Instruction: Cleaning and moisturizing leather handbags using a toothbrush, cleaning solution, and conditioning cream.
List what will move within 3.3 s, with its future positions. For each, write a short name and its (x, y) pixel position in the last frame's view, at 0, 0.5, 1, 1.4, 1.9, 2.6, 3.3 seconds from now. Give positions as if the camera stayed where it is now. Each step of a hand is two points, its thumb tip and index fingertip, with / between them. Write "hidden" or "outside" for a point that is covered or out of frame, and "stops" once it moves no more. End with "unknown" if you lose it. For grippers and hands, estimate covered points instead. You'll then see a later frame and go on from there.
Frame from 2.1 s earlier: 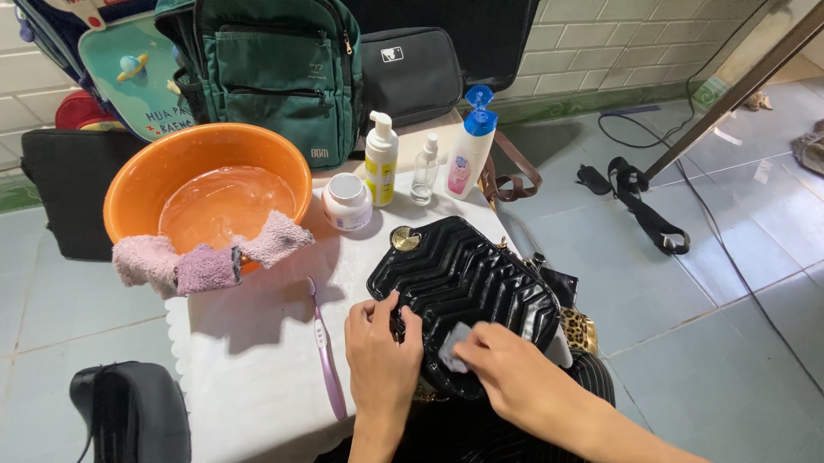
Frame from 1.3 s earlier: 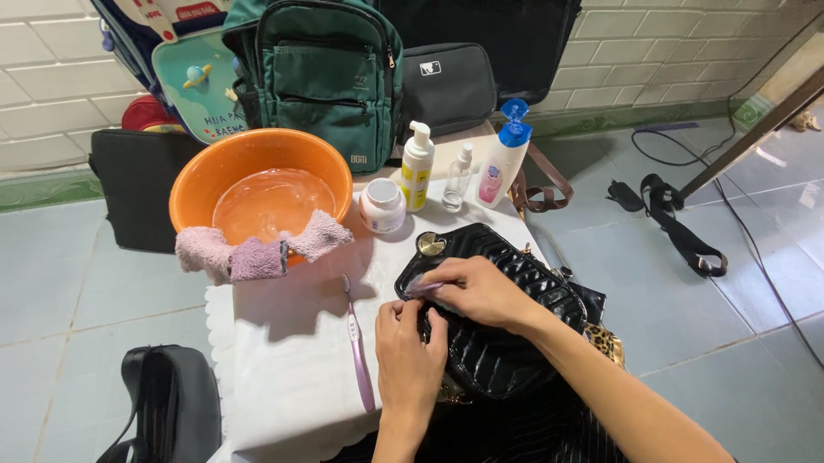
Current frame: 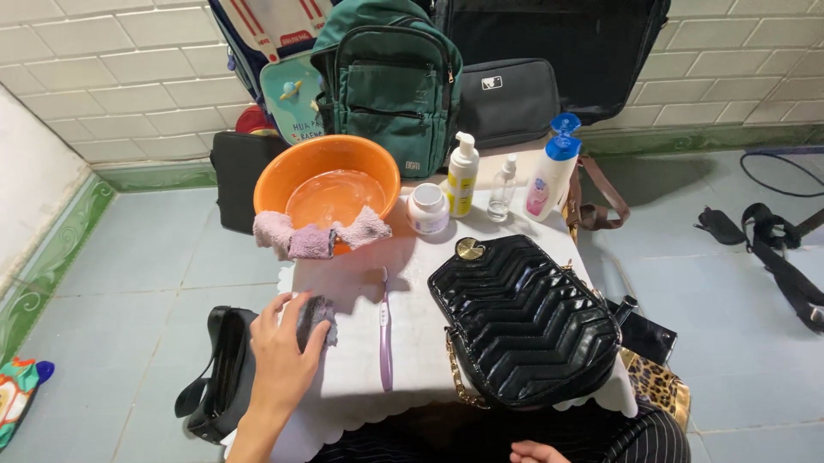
black quilted chevron handbag: (525, 322) (525, 322) (527, 328) (526, 323) (528, 327) (503, 283) (602, 327)
left hand: (324, 327)/(308, 294) (424, 280)/(410, 251) (463, 333)/(442, 310) (471, 325)/(456, 336) (500, 348)/(481, 323) (567, 373)/(559, 352) (546, 458)/(544, 427)

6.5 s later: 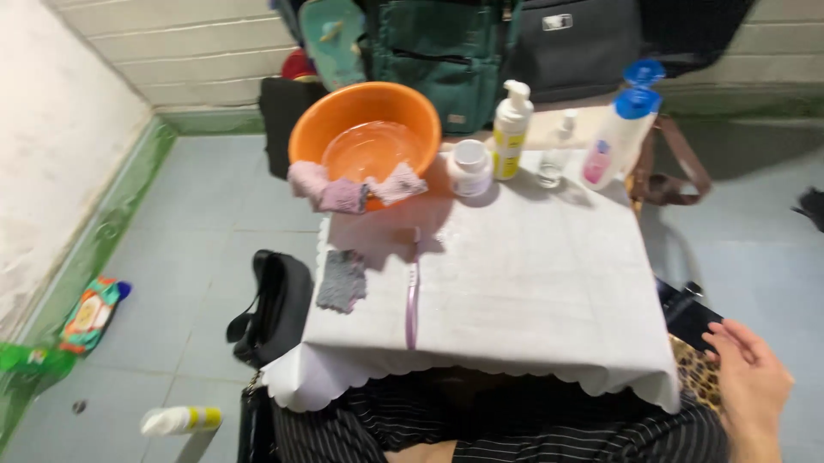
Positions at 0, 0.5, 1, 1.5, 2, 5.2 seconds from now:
smooth black crescent shoulder bag: (277, 309) (277, 309) (277, 309) (270, 307) hidden (547, 306)
right hand: (711, 336)/(716, 326) (648, 334)/(652, 318) (660, 334)/(661, 324) (654, 337)/(661, 321) (665, 329)/(668, 317) (617, 365)/(681, 277)

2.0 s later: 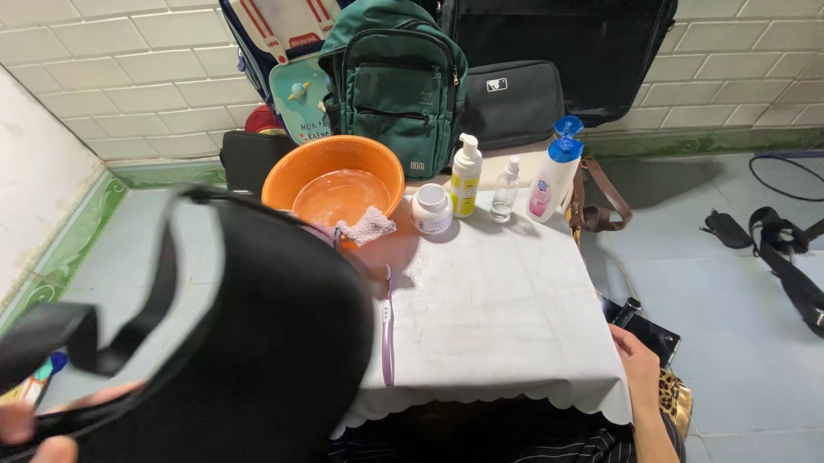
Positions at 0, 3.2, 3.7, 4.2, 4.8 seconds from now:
smooth black crescent shoulder bag: hidden (504, 326) (472, 322) (480, 325) (470, 297)
small clear spray bottle: (505, 190) (505, 190) (505, 190) (492, 189) (654, 330)
right hand: (606, 338)/(607, 327) (568, 371)/(608, 288) (555, 274)/(556, 259) (480, 196)/(497, 178) (703, 327)/(642, 254)

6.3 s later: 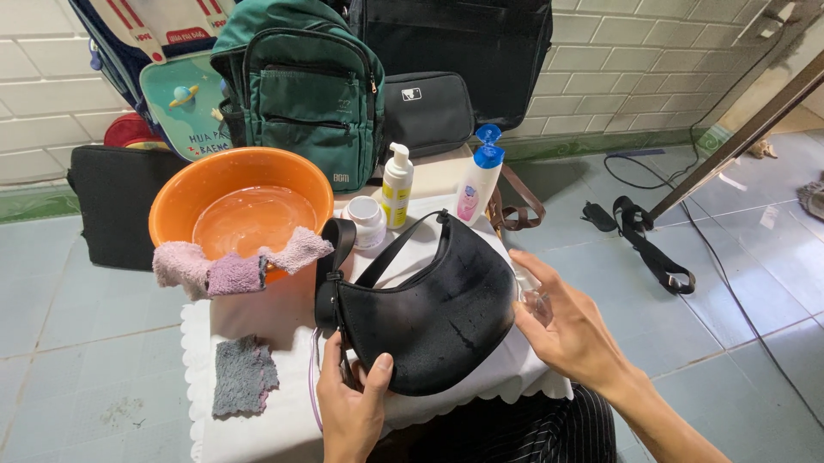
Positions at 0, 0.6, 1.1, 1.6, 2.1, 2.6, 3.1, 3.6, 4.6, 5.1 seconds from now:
small gray and pink cloth: (243, 376) (243, 376) (243, 376) (243, 376) (243, 376) (243, 376) (243, 376) (253, 375) (467, 328) (502, 285)
smooth black crescent shoulder bag: (431, 322) (426, 323) (427, 323) (435, 323) (432, 318) (436, 337) (434, 352) (434, 352) (450, 330) (442, 331)
small clear spray bottle: (532, 296) (512, 328) (486, 341) (559, 348) (482, 368) (517, 195) (443, 202) stops
left hand: (386, 355)/(361, 330) (390, 355)/(366, 330) (394, 358)/(366, 330) (390, 357)/(364, 331) (392, 357)/(367, 330) (397, 365)/(378, 353) (344, 404)/(311, 375) (242, 373)/(223, 369) (463, 406)/(367, 318) (458, 400)/(363, 317)
right hand: (516, 313)/(519, 252) (489, 342)/(496, 282) (469, 352)/(465, 296) (535, 352)/(543, 302) (461, 374)/(456, 321) (486, 193)/(506, 163) (420, 200)/(440, 183) (454, 241)/(469, 200) (474, 359)/(448, 333) (486, 352)/(490, 297)

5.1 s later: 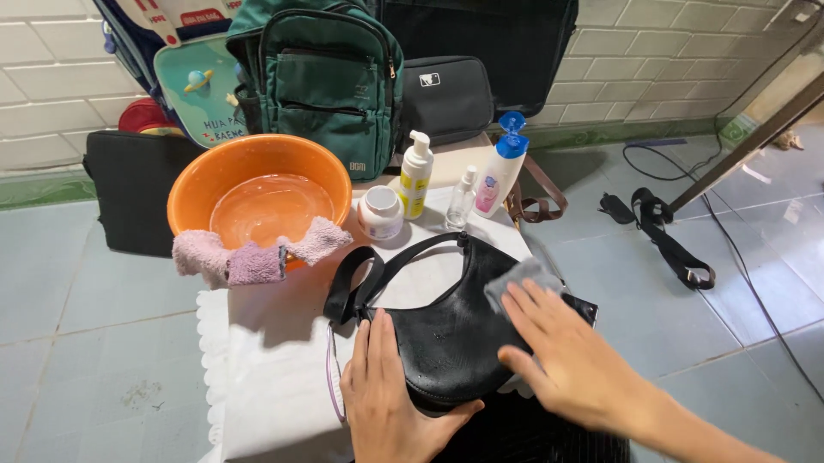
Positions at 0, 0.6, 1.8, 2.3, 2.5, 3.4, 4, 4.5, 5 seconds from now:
small gray and pink cloth: (521, 286) (359, 330) (469, 249) (410, 342) (395, 320) (496, 340) (452, 325) (422, 351) (473, 250)
smooth black crescent shoulder bag: (461, 334) (464, 324) (449, 341) (468, 318) (472, 317) (465, 330) (473, 328) (471, 325) (455, 341)
left hand: (478, 404)/(381, 319) (442, 382)/(392, 323) (471, 405)/(361, 326) (446, 389)/(360, 327) (435, 382)/(360, 328) (469, 407)/(363, 330) (460, 406)/(362, 328) (438, 394)/(354, 330) (466, 406)/(358, 330)
right hand: (506, 355)/(508, 298) (368, 385)/(361, 326) (459, 291)/(467, 256) (413, 426)/(409, 353) (391, 399)/(395, 326) (479, 427)/(496, 350) (420, 408)/(447, 326) outside/(414, 389) (439, 313)/(463, 272)

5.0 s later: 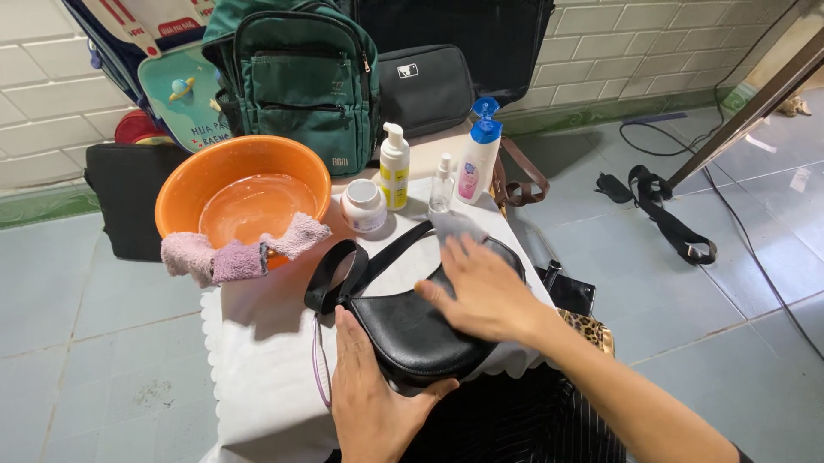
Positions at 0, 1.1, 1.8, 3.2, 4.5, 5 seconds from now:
small gray and pink cloth: (457, 231) (432, 319) (491, 291) (490, 253) (432, 422) (393, 456)
smooth black crescent shoulder bag: (438, 319) (448, 304) (439, 314) (433, 319) (458, 325) (458, 325)
left hand: (451, 381)/(343, 312) (422, 368)/(341, 313) (453, 390)/(339, 317) (452, 397)/(339, 320) (380, 438)/(388, 437) outside/(365, 402)
right hand: (424, 294)/(449, 254) (399, 437)/(420, 350) (483, 369)/(476, 313) (470, 307)/(491, 260) (444, 425)/(429, 354) (405, 454)/(396, 418)

